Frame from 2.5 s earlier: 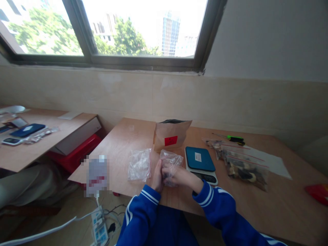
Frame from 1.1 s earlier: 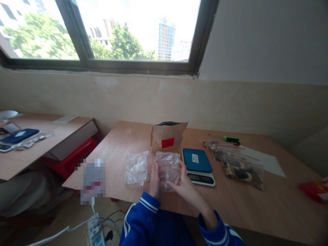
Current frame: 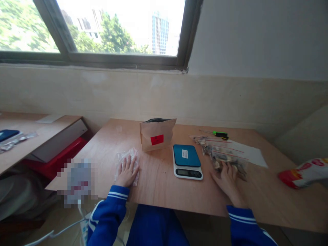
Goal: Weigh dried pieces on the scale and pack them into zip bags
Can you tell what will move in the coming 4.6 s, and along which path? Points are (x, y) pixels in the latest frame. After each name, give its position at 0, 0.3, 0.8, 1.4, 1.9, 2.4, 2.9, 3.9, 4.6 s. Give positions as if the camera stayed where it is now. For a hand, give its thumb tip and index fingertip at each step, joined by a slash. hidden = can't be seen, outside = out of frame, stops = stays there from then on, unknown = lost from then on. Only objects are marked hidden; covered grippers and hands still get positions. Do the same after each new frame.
clear zip bag with red seal: (230, 165) (231, 166) (199, 194) (162, 196) (163, 196) (163, 195) (177, 193) (153, 167) (152, 164)
left hand: (137, 167)/(136, 158) (134, 164)/(132, 154) (177, 189)/(176, 173) (166, 188)/(160, 195) (168, 195)/(167, 193) (163, 186)/(163, 195) (157, 190)/(158, 202) (151, 167)/(151, 161) (153, 166)/(151, 160)
right hand: (214, 169)/(221, 162) (226, 169)/(226, 163) (212, 175)/(204, 177) (171, 188)/(167, 186) (166, 189)/(163, 190) (165, 190)/(164, 197) (191, 177)/(193, 184) (160, 157)/(158, 159) (151, 163)/(149, 160)

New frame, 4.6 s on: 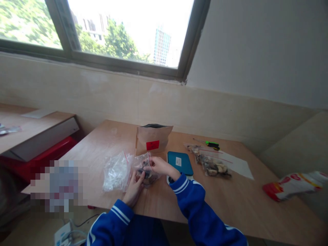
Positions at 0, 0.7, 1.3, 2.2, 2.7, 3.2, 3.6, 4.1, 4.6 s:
clear zip bag with red seal: (146, 170) (147, 168) (148, 168) (146, 172) (147, 170) (142, 166) (142, 165) stops
dark dried peel pieces: (148, 168) (166, 122) hidden hidden hidden hidden hidden hidden hidden
pale dried peel piece: hidden (147, 172) (148, 173) (148, 174) (150, 166) (151, 151) (158, 121) hidden hidden
left hand: (146, 172)/(144, 166) (143, 171)/(145, 167) (144, 171)/(145, 167) (145, 172)/(147, 167) (143, 171)/(147, 167) (135, 167)/(145, 164) (139, 168)/(143, 163) (140, 168)/(143, 164) (141, 170)/(142, 166)
right hand: (144, 169)/(142, 166) (165, 123)/(164, 116) (153, 132)/(151, 133) (148, 175)/(143, 172) (149, 171)/(149, 167) (151, 152)/(149, 148) (158, 124)/(158, 118) (159, 135)/(153, 134) (148, 154)/(146, 152)

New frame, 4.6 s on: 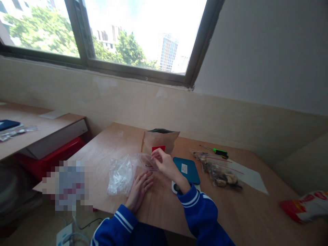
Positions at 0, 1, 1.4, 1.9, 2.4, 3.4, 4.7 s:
clear zip bag with red seal: (145, 169) (156, 173) (156, 170) (157, 169) (157, 170) (120, 165) (122, 175)
clear zip bag with red seal: (225, 177) (225, 177) (225, 177) (225, 177) (225, 177) (225, 177) (177, 204)
thin dark dried peel piece: (150, 167) (151, 172) (166, 163) (160, 131) hidden hidden hidden
left hand: (146, 175)/(147, 171) (148, 177)/(151, 172) (147, 175)/(151, 170) (147, 175)/(151, 170) (151, 179)/(151, 171) (115, 161)/(111, 156) (168, 204)/(166, 203)
right hand: (153, 159)/(152, 157) (151, 180)/(150, 171) (165, 164)/(165, 163) (165, 130)/(162, 131) (168, 164)/(173, 151) (188, 178)/(186, 175) (185, 184)/(186, 183)

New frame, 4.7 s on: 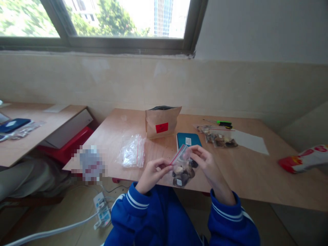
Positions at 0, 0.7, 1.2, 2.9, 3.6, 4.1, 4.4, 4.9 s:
clear zip bag with red seal: (183, 167) (165, 161) (166, 165) (159, 149) (161, 148) (159, 146) stops
cluster of curled dried peel: hidden hidden hidden hidden (160, 147) (169, 131) (174, 98) (163, 106)
left hand: (174, 168)/(173, 168) (177, 167)/(174, 162) (167, 158)/(166, 168) (159, 152)/(155, 143) (157, 151)/(154, 144) (154, 150)/(152, 146) stops
right hand: (189, 151)/(189, 151) (171, 157)/(169, 157) (167, 162)/(167, 165) unknown

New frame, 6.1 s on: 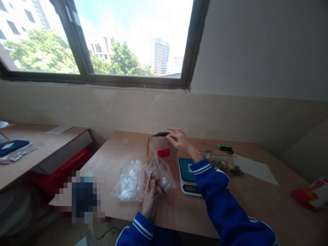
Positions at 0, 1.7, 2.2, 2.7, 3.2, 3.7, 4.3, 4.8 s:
clear zip bag with red seal: (160, 175) (162, 177) (160, 177) (164, 183) (163, 182) (158, 181) stops
brown dried peel piece: hidden (159, 190) (157, 190) (162, 183) (168, 176) (170, 131) (172, 154) (174, 168)
right hand: (168, 137)/(166, 139) (172, 145)/(169, 141) (174, 141)/(171, 139) (158, 191)/(154, 188) (165, 186)/(163, 179) (172, 132)/(169, 124) (166, 140)/(160, 134) (180, 163)/(179, 161)

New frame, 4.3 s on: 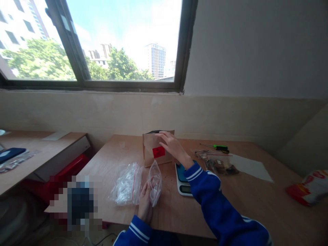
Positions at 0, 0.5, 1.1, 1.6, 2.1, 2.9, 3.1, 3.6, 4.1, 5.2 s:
clear zip bag with red seal: (154, 183) (154, 183) (129, 186) stops
zip bag of dried pieces: (223, 166) (223, 166) (223, 166) (223, 166) (224, 166) (181, 207) (176, 207) (167, 199) (167, 200) (174, 174)
brown dried peel piece: (168, 155) (170, 169) (166, 151) hidden hidden hidden hidden hidden hidden hidden
left hand: (153, 183)/(153, 177) (153, 182)/(153, 178) (121, 175)/(118, 168) (139, 188)/(139, 177) (136, 184)/(137, 177) (164, 192)/(171, 196) (166, 200)/(169, 200) (173, 206)/(174, 213) (174, 204)/(172, 212) (159, 184)/(164, 176)
right hand: (161, 142)/(155, 136) (176, 164)/(175, 162) (168, 154)/(166, 150) (165, 137)/(161, 135) (216, 171)/(221, 163) (205, 215)/(186, 211) (199, 221)/(182, 212) (175, 211)/(173, 215) (177, 207)/(177, 212) (184, 163)/(185, 164)

